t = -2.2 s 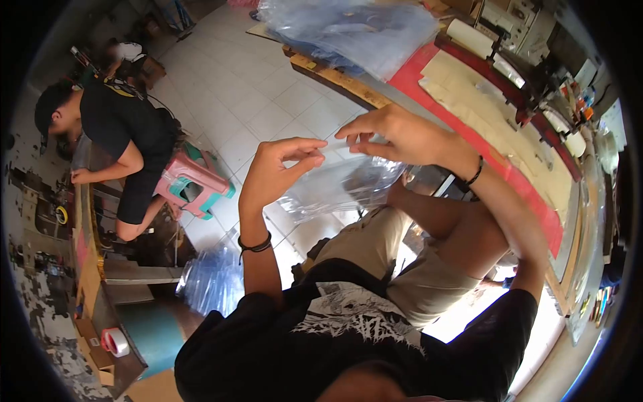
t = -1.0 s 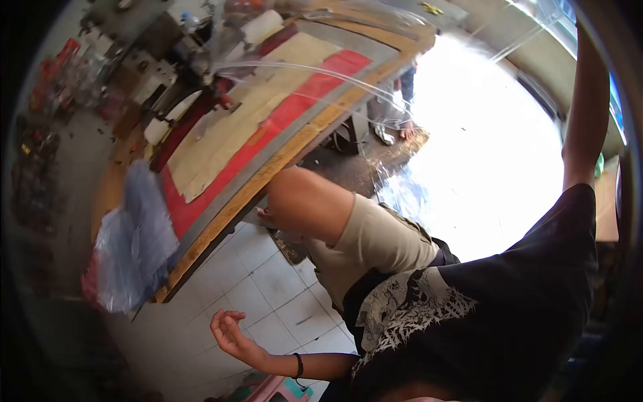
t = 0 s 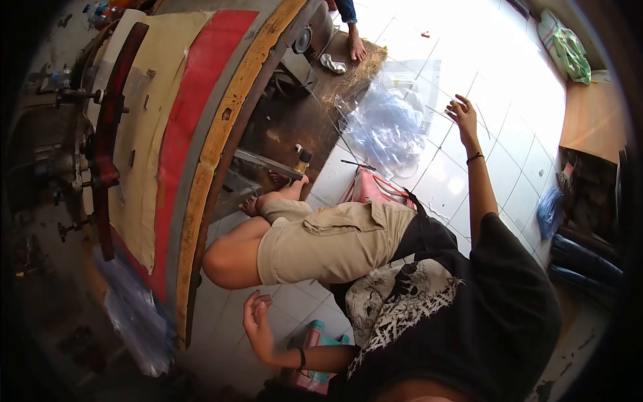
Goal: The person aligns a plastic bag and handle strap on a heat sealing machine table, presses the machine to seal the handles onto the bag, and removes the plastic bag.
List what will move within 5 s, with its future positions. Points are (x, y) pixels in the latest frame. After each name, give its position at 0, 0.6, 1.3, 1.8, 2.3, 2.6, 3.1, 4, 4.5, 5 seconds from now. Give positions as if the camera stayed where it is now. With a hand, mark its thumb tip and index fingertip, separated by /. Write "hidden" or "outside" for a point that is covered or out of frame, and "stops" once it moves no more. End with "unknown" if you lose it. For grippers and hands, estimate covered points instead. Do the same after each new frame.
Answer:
left hand: (260, 303)/(258, 293) (320, 228)/(294, 218) (225, 298)/(215, 296) (208, 304)/(181, 319) (208, 307)/(178, 309) (204, 313)/(177, 304) (208, 286)/(166, 302) (204, 321)/(171, 317) (206, 312)/(178, 309) (207, 302)/(177, 298)
right hand: (452, 102)/(454, 97) (409, 205)/(407, 203) (384, 29)/(375, 23) (265, 116)/(209, 78) (266, 125)/(192, 97) (249, 152)/(162, 98) (185, 89)/(172, 53) (179, 94)/(184, 81) (169, 87)/(209, 60) (174, 108)/(209, 78)

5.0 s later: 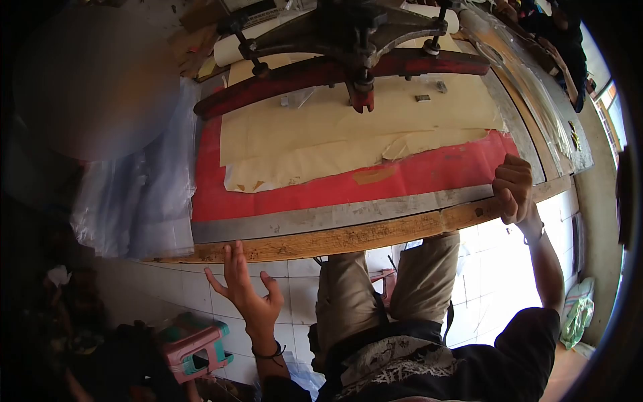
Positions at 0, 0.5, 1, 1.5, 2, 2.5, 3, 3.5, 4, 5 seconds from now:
left hand: (259, 276)/(245, 249) (265, 283)/(257, 257) (278, 278)/(245, 264) (296, 275)/(262, 255) (345, 286)/(281, 260) (347, 201)/(325, 156) (337, 132)/(304, 90) (332, 128)/(309, 89) (338, 129)/(326, 91) (331, 127)/(327, 92)
right hand: (501, 191)/(509, 196) (488, 181)/(499, 187) (478, 182)/(487, 149) (497, 170)/(482, 162) (495, 155)/(481, 161) (474, 153)/(474, 145) (436, 104)/(438, 73) (427, 107)/(429, 76) (422, 114)/(420, 83) (434, 110)/(433, 93)

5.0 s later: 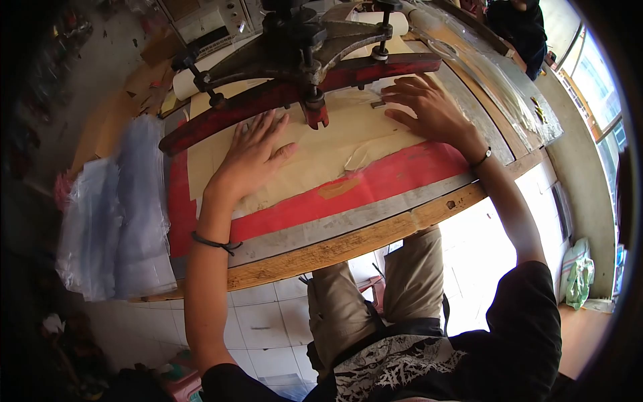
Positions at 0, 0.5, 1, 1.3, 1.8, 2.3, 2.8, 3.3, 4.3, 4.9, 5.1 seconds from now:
left hand: (292, 147)/(283, 113) (291, 147)/(284, 114) (299, 151)/(287, 117) (296, 146)/(286, 117) (308, 152)/(301, 124) (315, 152)/(306, 121) (292, 155)/(268, 123) (297, 151)/(279, 122) (313, 136)/(301, 117) (313, 137)/(302, 119) (319, 137)/(313, 119)
right hand: (390, 114)/(387, 98) (389, 119)/(386, 100) (392, 114)/(396, 103) (392, 116)/(388, 100) (395, 116)/(393, 105) (395, 110)/(392, 96) (393, 112)/(390, 97) (390, 118)/(388, 99) (374, 114)/(375, 101) (381, 114)/(374, 100) (384, 115)/(370, 102)

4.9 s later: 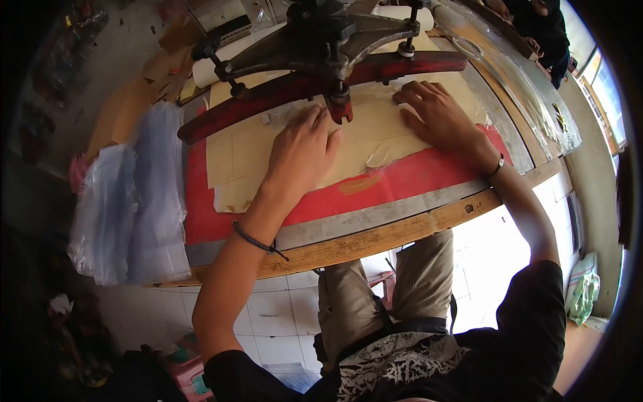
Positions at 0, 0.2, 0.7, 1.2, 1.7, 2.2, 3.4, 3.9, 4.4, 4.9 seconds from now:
clear plastic handle strap: (338, 104) (340, 101) (341, 98) (339, 97) (338, 99) (357, 96) (334, 102) (334, 105) (357, 101) (360, 100)
left hand: (336, 131)/(324, 113) (342, 132)/(336, 113) (334, 135)/(342, 115) (329, 139)/(313, 117) (323, 144)/(293, 124) (325, 147)/(297, 122) stops
right hand: (405, 112)/(399, 97) (408, 113)/(395, 98) (394, 119)/(371, 101) (392, 121)/(384, 93) (405, 127)/(399, 93) (408, 146)/(406, 94) (408, 151)/(404, 95) (406, 151)/(402, 94) (409, 149)/(406, 95) (408, 143)/(407, 94)

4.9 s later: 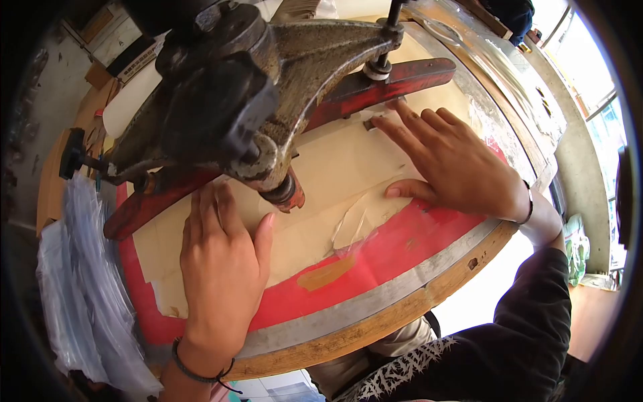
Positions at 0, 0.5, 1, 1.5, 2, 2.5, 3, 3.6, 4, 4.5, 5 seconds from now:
clear plastic handle strap: (309, 138) (280, 149) (260, 161) (290, 147) (302, 141) (305, 140) (305, 136) (278, 151) (269, 157) (286, 147) (306, 139)
right hand: (389, 193)/(382, 115) (384, 196)/(378, 117) (379, 201)/(365, 122) (394, 193)/(381, 117) (399, 193)/(391, 110) (393, 192)/(387, 115) (396, 194)/(389, 114) (389, 205)/(377, 117) (398, 194)/(386, 115) (399, 197)/(388, 116) (401, 199)/(389, 118)

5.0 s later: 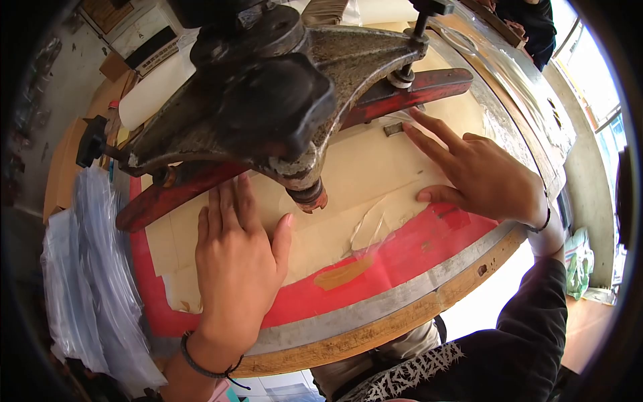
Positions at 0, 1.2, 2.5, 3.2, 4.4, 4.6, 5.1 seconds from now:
clear plastic handle strap: (330, 142) (327, 136) (307, 148) (298, 155) (304, 150) (300, 155) (298, 154)
left hand: (279, 217)/(238, 185) (280, 218)/(239, 175) (275, 207)/(253, 170) (289, 207)/(284, 167) (282, 208)/(271, 170) stops
right hand: (418, 204)/(409, 125) (403, 179)/(404, 119) (398, 163)/(393, 124) (411, 168)/(387, 133) (389, 175)/(356, 135) (364, 185)/(329, 152) (411, 163)/(378, 127)

